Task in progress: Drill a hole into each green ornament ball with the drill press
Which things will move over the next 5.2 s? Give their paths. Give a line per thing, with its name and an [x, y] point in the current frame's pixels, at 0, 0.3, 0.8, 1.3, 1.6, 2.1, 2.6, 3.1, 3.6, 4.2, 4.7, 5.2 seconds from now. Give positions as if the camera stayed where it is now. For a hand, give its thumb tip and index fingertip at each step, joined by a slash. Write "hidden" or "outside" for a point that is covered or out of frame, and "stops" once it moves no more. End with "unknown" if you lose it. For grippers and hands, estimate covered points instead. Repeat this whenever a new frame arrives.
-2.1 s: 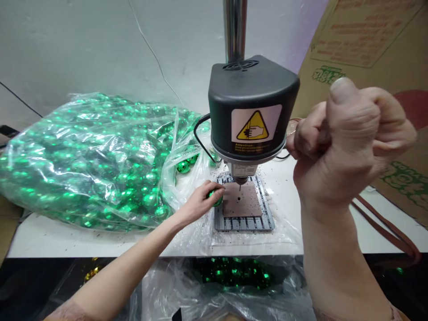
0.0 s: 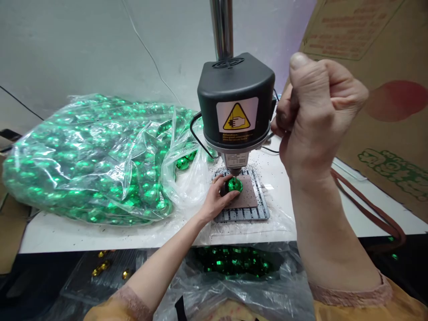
green ornament ball: [235, 186] [237, 188] [237, 187] [238, 188] [237, 188] [237, 188] [232, 213] hidden hidden hidden hidden hidden
green ornament ball: hidden hidden hidden hidden hidden hidden hidden [180, 165] [186, 162] [218, 180] [230, 182] [236, 185]
metal drill press lever: [274, 132] [275, 132] [272, 141] [269, 146] [269, 148] [270, 151] [271, 136] [268, 138] [269, 138] [270, 140] [273, 139] [273, 138]
left hand: [238, 191]/[233, 178] [244, 194]/[237, 180] [244, 195]/[237, 180] [244, 195]/[237, 180] [244, 195]/[237, 180] [244, 195]/[236, 180] [241, 224]/[229, 207] [194, 196]/[202, 192] [194, 161]/[192, 159] [220, 177]/[216, 170] [231, 182]/[224, 173] [242, 192]/[233, 179]
right hand: [297, 35]/[300, 105] [290, 42]/[302, 106] [298, 111]/[302, 157] [294, 145]/[300, 175] [287, 156]/[300, 180] [282, 168]/[301, 193] [297, 88]/[306, 134] [297, 92]/[297, 138] [301, 92]/[298, 140] [300, 91]/[299, 139] [302, 85]/[309, 139] [303, 91]/[308, 140]

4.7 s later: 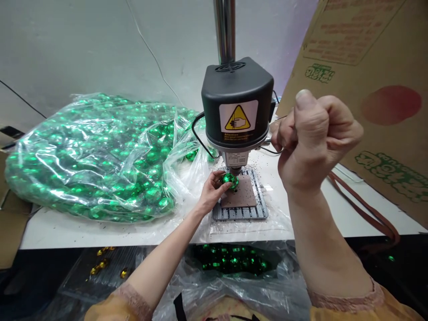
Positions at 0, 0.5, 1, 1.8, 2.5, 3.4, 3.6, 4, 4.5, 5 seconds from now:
green ornament ball: [230, 181] [236, 185] [237, 186] [236, 187] [237, 187] hidden hidden hidden hidden hidden
green ornament ball: hidden hidden hidden hidden hidden hidden hidden [192, 155] [194, 168] [216, 182]
metal drill press lever: [272, 139] [271, 138] [272, 139] [269, 147] [270, 149] [268, 139] [266, 140] [265, 142] [266, 141] [268, 141]
left hand: [231, 182]/[224, 173] [241, 192]/[233, 178] [243, 193]/[234, 180] [242, 194]/[234, 181] [243, 194]/[233, 181] [237, 287]/[247, 278] [202, 207]/[209, 200] [199, 158]/[196, 151] [187, 157]/[196, 156] [216, 179]/[216, 171]
right hand: [298, 90]/[304, 140] [298, 95]/[304, 141] [298, 97]/[301, 141] [293, 144]/[300, 174] [280, 164]/[299, 188] [294, 100]/[291, 143] [293, 103]/[299, 146] [287, 107]/[293, 149] [293, 108]/[297, 151] [295, 107]/[298, 149]

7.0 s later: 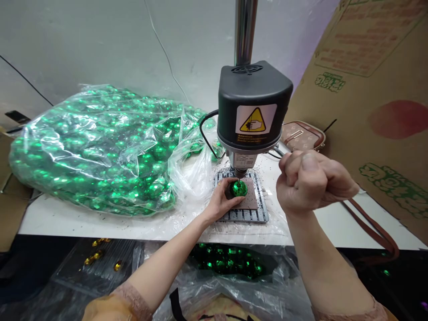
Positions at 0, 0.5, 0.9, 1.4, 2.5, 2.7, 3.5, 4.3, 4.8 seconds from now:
green ornament ball: [239, 189] [240, 189] [239, 189] [234, 228] hidden hidden hidden hidden hidden
green ornament ball: hidden hidden hidden hidden [196, 149] [196, 154] [227, 187] [237, 187] [238, 188]
metal drill press lever: [278, 151] [278, 153] [278, 155] [282, 140] [281, 137] [282, 137] [285, 142] [285, 144] [283, 148]
left hand: [245, 196]/[237, 181] [245, 196]/[237, 181] [245, 196]/[237, 181] [241, 238]/[237, 219] [198, 153]/[201, 147] [195, 152]/[198, 148] [230, 190]/[228, 177] [243, 193]/[237, 179] [244, 194]/[237, 180]
right hand: [301, 155]/[308, 186] [293, 166]/[306, 191] [292, 169]/[302, 194] [311, 88]/[316, 133] [313, 93]/[309, 140] [313, 93]/[306, 140] [319, 87]/[313, 138] [317, 91]/[316, 138] [318, 125]/[314, 166]

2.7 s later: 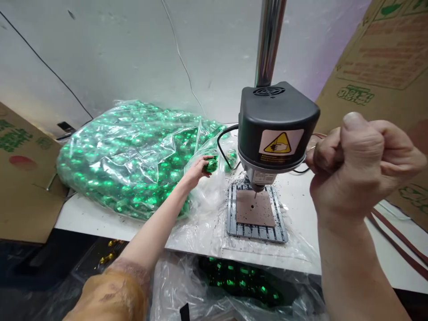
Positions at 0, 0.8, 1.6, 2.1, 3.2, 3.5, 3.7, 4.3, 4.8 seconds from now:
green ornament ball: [211, 164] [242, 199] [253, 200] [254, 201] [254, 201] [254, 201] [254, 201] [248, 211] hidden
metal drill press lever: [308, 157] [311, 162] [311, 164] [308, 168] [302, 171] [302, 171] [303, 172] [307, 166] [305, 164]
left hand: [210, 162]/[213, 158] [246, 203]/[243, 189] [258, 207]/[253, 192] [260, 208]/[253, 192] [260, 209]/[253, 193] [260, 208]/[253, 193] [260, 208]/[252, 194] [257, 220]/[249, 204] [234, 250]/[238, 243]
right hand: [343, 116]/[335, 161] [350, 112]/[343, 159] [347, 115]/[347, 160] [350, 148]/[346, 189] [327, 183]/[336, 212] [319, 188]/[334, 215] [315, 194]/[329, 220] [344, 129]/[346, 172] [349, 131]/[340, 174]

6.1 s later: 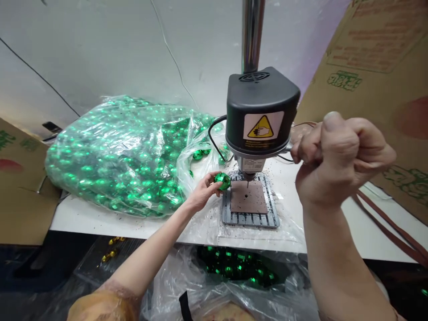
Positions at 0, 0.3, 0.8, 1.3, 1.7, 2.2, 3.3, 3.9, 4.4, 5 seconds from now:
green ornament ball: [222, 182] [237, 188] [245, 191] [248, 192] [248, 192] [248, 192] [238, 267] hidden hidden hidden
metal drill press lever: [292, 147] [293, 149] [293, 150] [293, 153] [290, 154] [288, 158] [290, 147] stops
left hand: [224, 182]/[223, 174] [240, 192]/[236, 179] [249, 199]/[244, 182] [254, 200]/[245, 183] [253, 201]/[246, 184] [254, 200]/[246, 184] [236, 283]/[249, 284] [219, 154]/[216, 153] [220, 161]/[221, 153] [212, 165]/[216, 164]
right hand: [324, 117]/[314, 159] [329, 116]/[322, 159] [330, 116]/[327, 158] [325, 137]/[323, 174] [315, 157]/[322, 187] [303, 169]/[319, 197] [322, 94]/[329, 137] [320, 96]/[320, 139] [321, 95]/[325, 136] [327, 98]/[322, 143]

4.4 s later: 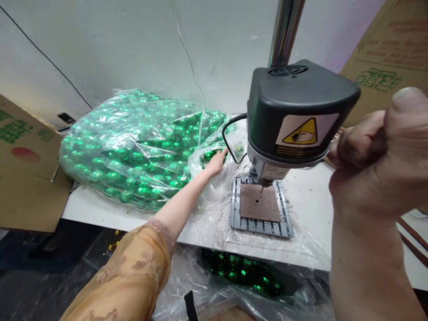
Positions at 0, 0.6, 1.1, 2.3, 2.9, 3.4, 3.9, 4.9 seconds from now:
green ornament ball: hidden [229, 177] [238, 187] [255, 192] [260, 195] stops
metal drill press lever: [330, 153] [332, 152] [335, 154] [337, 156] [338, 159] [331, 163] [324, 164] [329, 162]
left hand: [229, 160]/[231, 153] [224, 165]/[227, 164] [236, 179]/[235, 175] [260, 201]/[251, 183] [268, 204]/[257, 188] stops
right hand: [391, 90]/[387, 144] [399, 95]/[380, 152] [404, 98]/[378, 154] [421, 95]/[383, 155] [414, 100]/[389, 158] [388, 157]/[372, 198] [359, 174]/[359, 208] [374, 151]/[370, 195]

